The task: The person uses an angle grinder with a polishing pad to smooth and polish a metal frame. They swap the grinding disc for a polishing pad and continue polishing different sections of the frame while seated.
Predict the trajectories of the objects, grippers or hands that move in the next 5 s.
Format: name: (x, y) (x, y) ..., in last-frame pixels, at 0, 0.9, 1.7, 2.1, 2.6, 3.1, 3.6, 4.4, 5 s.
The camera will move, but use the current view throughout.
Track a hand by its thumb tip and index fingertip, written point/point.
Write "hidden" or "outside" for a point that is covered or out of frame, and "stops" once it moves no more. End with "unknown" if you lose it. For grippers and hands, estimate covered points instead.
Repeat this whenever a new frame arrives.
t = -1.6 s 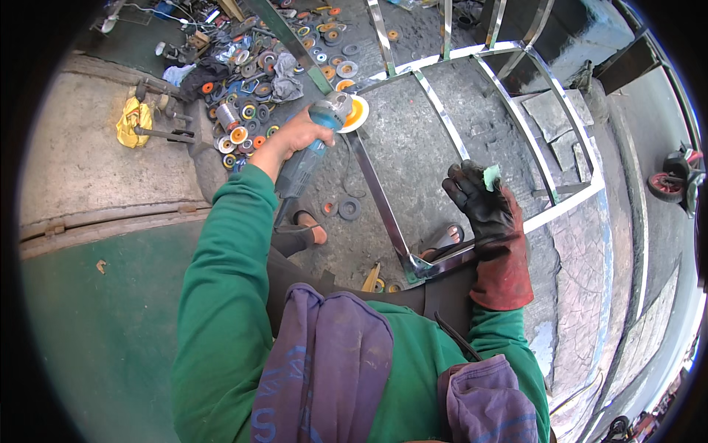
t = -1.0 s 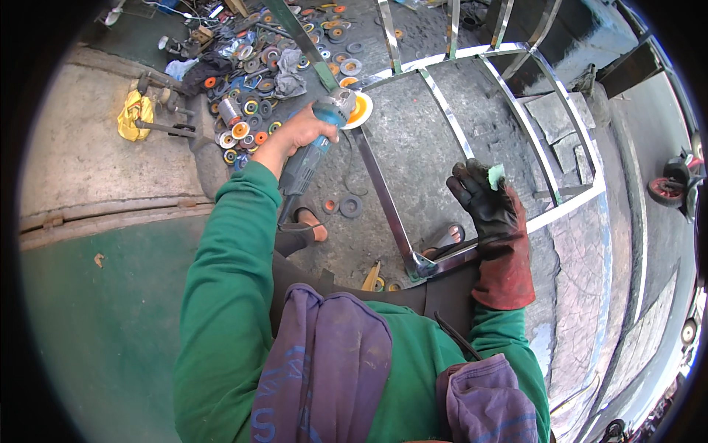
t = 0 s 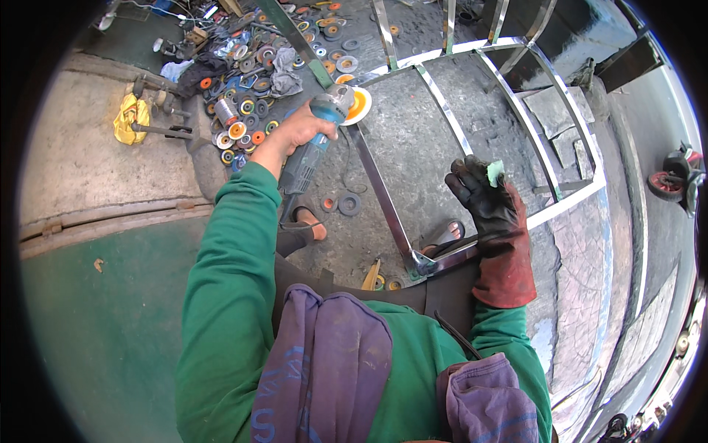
blue angle grinder with polishing pad: (317, 131) (319, 129) (310, 148) (302, 138) (304, 138) (294, 146) (306, 138) (306, 147) (324, 166)
green polishing compound block: (494, 172) (495, 171) (495, 170) (495, 171) (494, 170) (493, 170) (492, 170) (495, 171) (485, 217)
left hand: (334, 136)/(328, 107) (336, 135)/(331, 108) (325, 157)/(303, 117) (318, 144)/(300, 107) (324, 142)/(312, 114) (316, 146)/(302, 128) (328, 137)/(306, 115) (323, 155)/(296, 111) (335, 176)/(325, 128)
right hand: (511, 178)/(475, 159) (502, 175)/(474, 160) (504, 176)/(476, 158) (509, 180)/(481, 160) (507, 177)/(476, 160) (505, 173)/(471, 161) (505, 177)/(473, 160) (506, 175)/(481, 163) (501, 216)/(483, 210)

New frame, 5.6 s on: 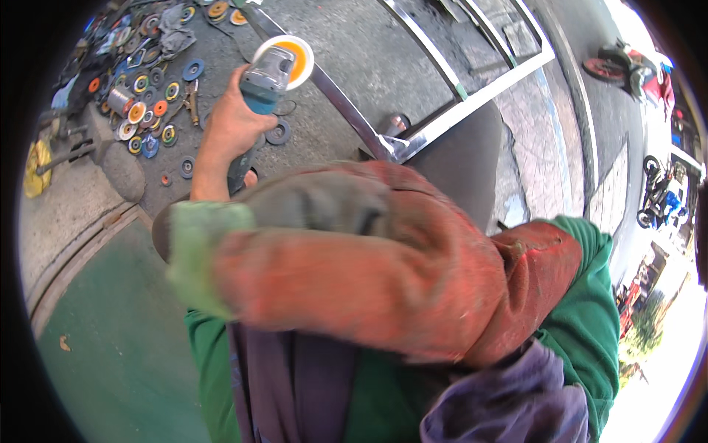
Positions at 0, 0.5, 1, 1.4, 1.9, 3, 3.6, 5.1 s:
blue angle grinder with polishing pad: (254, 113) (250, 117) (287, 108) (303, 122) (257, 108) (262, 99) (293, 146) (318, 157)
green polishing compound block: (202, 253) (307, 138) (379, 84) (411, 64) (372, 60) (373, 63) (470, 68) (503, 83)
left hand: (269, 114)/(247, 64) (267, 118)/(243, 70) (287, 130)/(281, 71) (300, 139)/(306, 79) (268, 120)/(264, 71) (276, 111)/(260, 60) (287, 168)/(293, 107) (316, 180)/(327, 118)
right hand: (381, 316)/(353, 292) (290, 387)/(261, 362) (311, 199)/(286, 168) (421, 63)/(418, 66) (382, 61)/(376, 65) (383, 62)/(384, 64) (475, 72)/(450, 58) (520, 85)/(484, 64)

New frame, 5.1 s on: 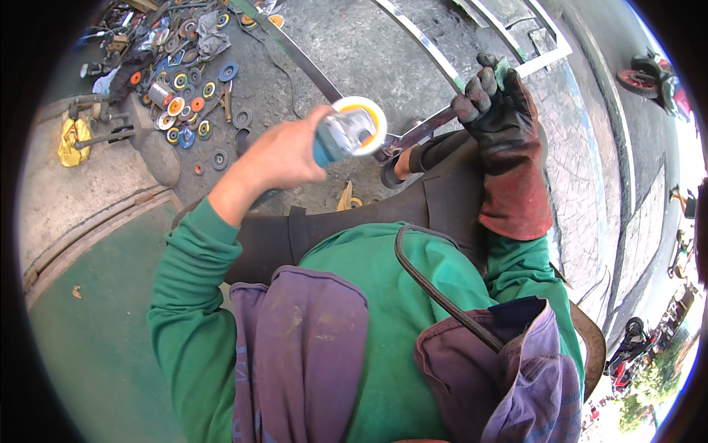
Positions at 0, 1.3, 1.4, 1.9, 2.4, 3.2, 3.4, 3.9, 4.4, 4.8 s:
blue angle grinder with polishing pad: (316, 152) (274, 102) (253, 73) (293, 130) (341, 48) (401, 78) (405, 79) (408, 77) (408, 80) (402, 87)
green polishing compound block: (502, 73) (509, 68) (506, 66) (472, 75) (364, 78) (404, 99) (408, 100) (412, 100) (418, 101) (409, 106)
left hand: (312, 173)/(327, 115) (288, 112)/(280, 66) (269, 80)/(255, 46) (300, 144)/(297, 89) (358, 55)/(350, 15) (394, 91)/(412, 49) (404, 94)/(416, 50) (410, 93)/(418, 52) (407, 99)/(416, 53) (406, 100)/(418, 59)
right hand: (520, 74)/(480, 54) (515, 73)/(495, 59) (513, 69)/(490, 54) (493, 73)/(452, 65) (375, 78)/(359, 81) (426, 100)/(400, 92) (428, 100)/(404, 92) (431, 100)/(404, 93) (430, 103)/(409, 98) (426, 104)/(402, 97)

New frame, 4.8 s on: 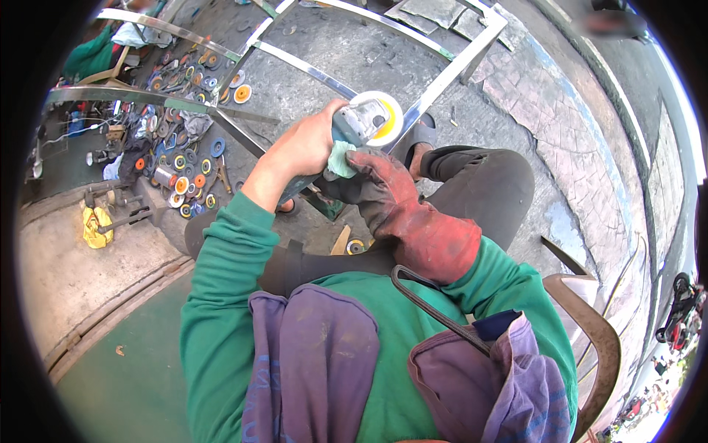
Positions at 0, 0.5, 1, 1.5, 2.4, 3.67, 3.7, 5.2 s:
blue angle grinder with polishing pad: (335, 140) (313, 125) (330, 129) (335, 126) (325, 124) (334, 132) (338, 132) (275, 104)
green polishing compound block: (342, 158) (325, 136) (338, 146) (344, 143) (318, 142) (343, 147) (345, 149) (283, 103)
left hand: (346, 148)/(347, 104) (330, 127)/(312, 89) (339, 141)/(335, 94) (346, 137)/(342, 97) (331, 139)/(341, 102) (337, 134)/(338, 96) (340, 135)/(342, 97) (293, 106)/(276, 78)
right hand: (354, 152)/(336, 151) (339, 131)/(325, 135) (350, 142)/(333, 144) (361, 142)/(335, 147) (333, 143)/(324, 139) (351, 141)/(333, 143) (354, 143)/(335, 143) (290, 104)/(289, 108)

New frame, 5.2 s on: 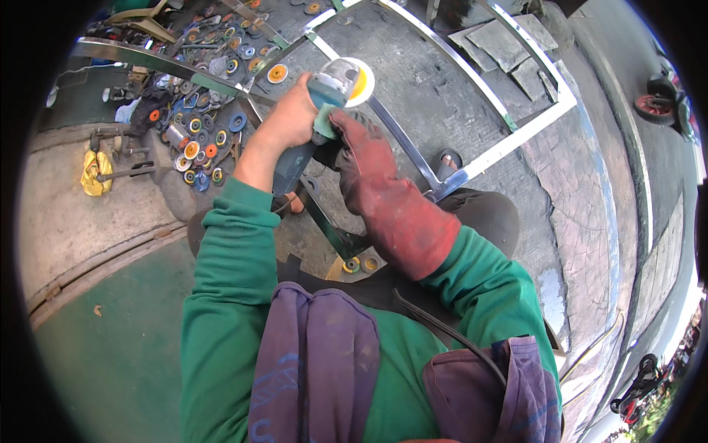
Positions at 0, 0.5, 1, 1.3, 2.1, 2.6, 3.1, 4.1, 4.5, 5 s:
blue angle grinder with polishing pad: (315, 114) (323, 117) (306, 101) (302, 95) (288, 88) (311, 120) (305, 105) (285, 93) (299, 98) (286, 74)
green polishing compound block: (325, 121) (327, 135) (312, 115) (313, 103) (288, 118) (291, 164) (284, 178) (272, 197) (287, 167) (287, 118)
left hand: (333, 120)/(322, 80) (336, 126)/(327, 83) (321, 108)/(307, 72) (322, 100)/(306, 66) (303, 98)/(288, 52) (315, 136)/(315, 80) (320, 120)/(307, 69) (298, 103)/(290, 59) (310, 111)/(304, 64) (302, 78)/(304, 53)
right hand: (334, 126)/(330, 126) (319, 145)/(320, 126) (308, 122)/(308, 106) (312, 106)/(309, 102) (293, 110)/(288, 112) (299, 156)/(297, 158) (292, 173)/(281, 174) (282, 194)/(287, 198) (292, 162)/(288, 167) (294, 107)/(302, 91)

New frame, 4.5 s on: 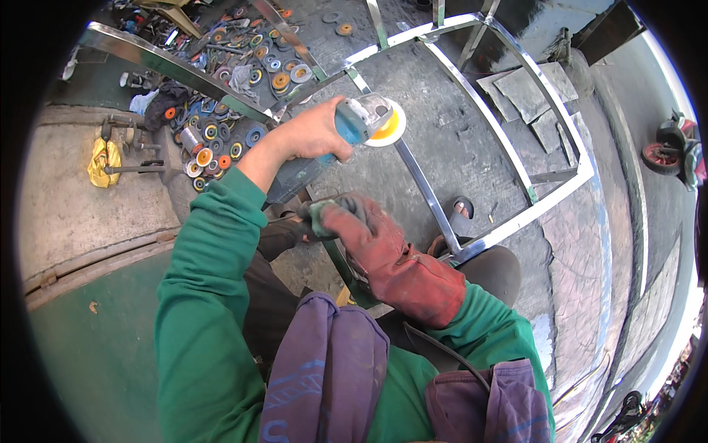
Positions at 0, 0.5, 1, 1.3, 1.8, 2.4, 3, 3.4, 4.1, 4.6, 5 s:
blue angle grinder with polishing pad: (332, 137) (320, 109) (320, 101) (318, 105) (313, 101) (317, 99) (310, 103) (309, 108) (336, 130) (337, 109) (336, 124)
green polishing compound block: (319, 217) (324, 167) (326, 154) (324, 158) (320, 151) (322, 150) (315, 155) (314, 159) (342, 186) (342, 147) (344, 156)
left hand: (343, 156)/(339, 99) (338, 118)/(340, 87) (340, 108)/(344, 82) (337, 115)/(340, 85) (335, 108)/(337, 79) (339, 109)/(340, 80) (333, 111)/(333, 80) (329, 117)/(332, 86) (348, 141)/(342, 97) (347, 117)/(339, 82) (344, 129)/(339, 88)
right hand: (326, 215)/(318, 215) (335, 160)/(340, 137) (338, 148)/(343, 127) (336, 153)/(337, 136) (333, 144)/(336, 127) (335, 138)/(339, 126) (327, 148)/(335, 131) (325, 152)/(331, 138) (349, 178)/(346, 162) (348, 134)/(342, 128) (350, 145)/(342, 140)

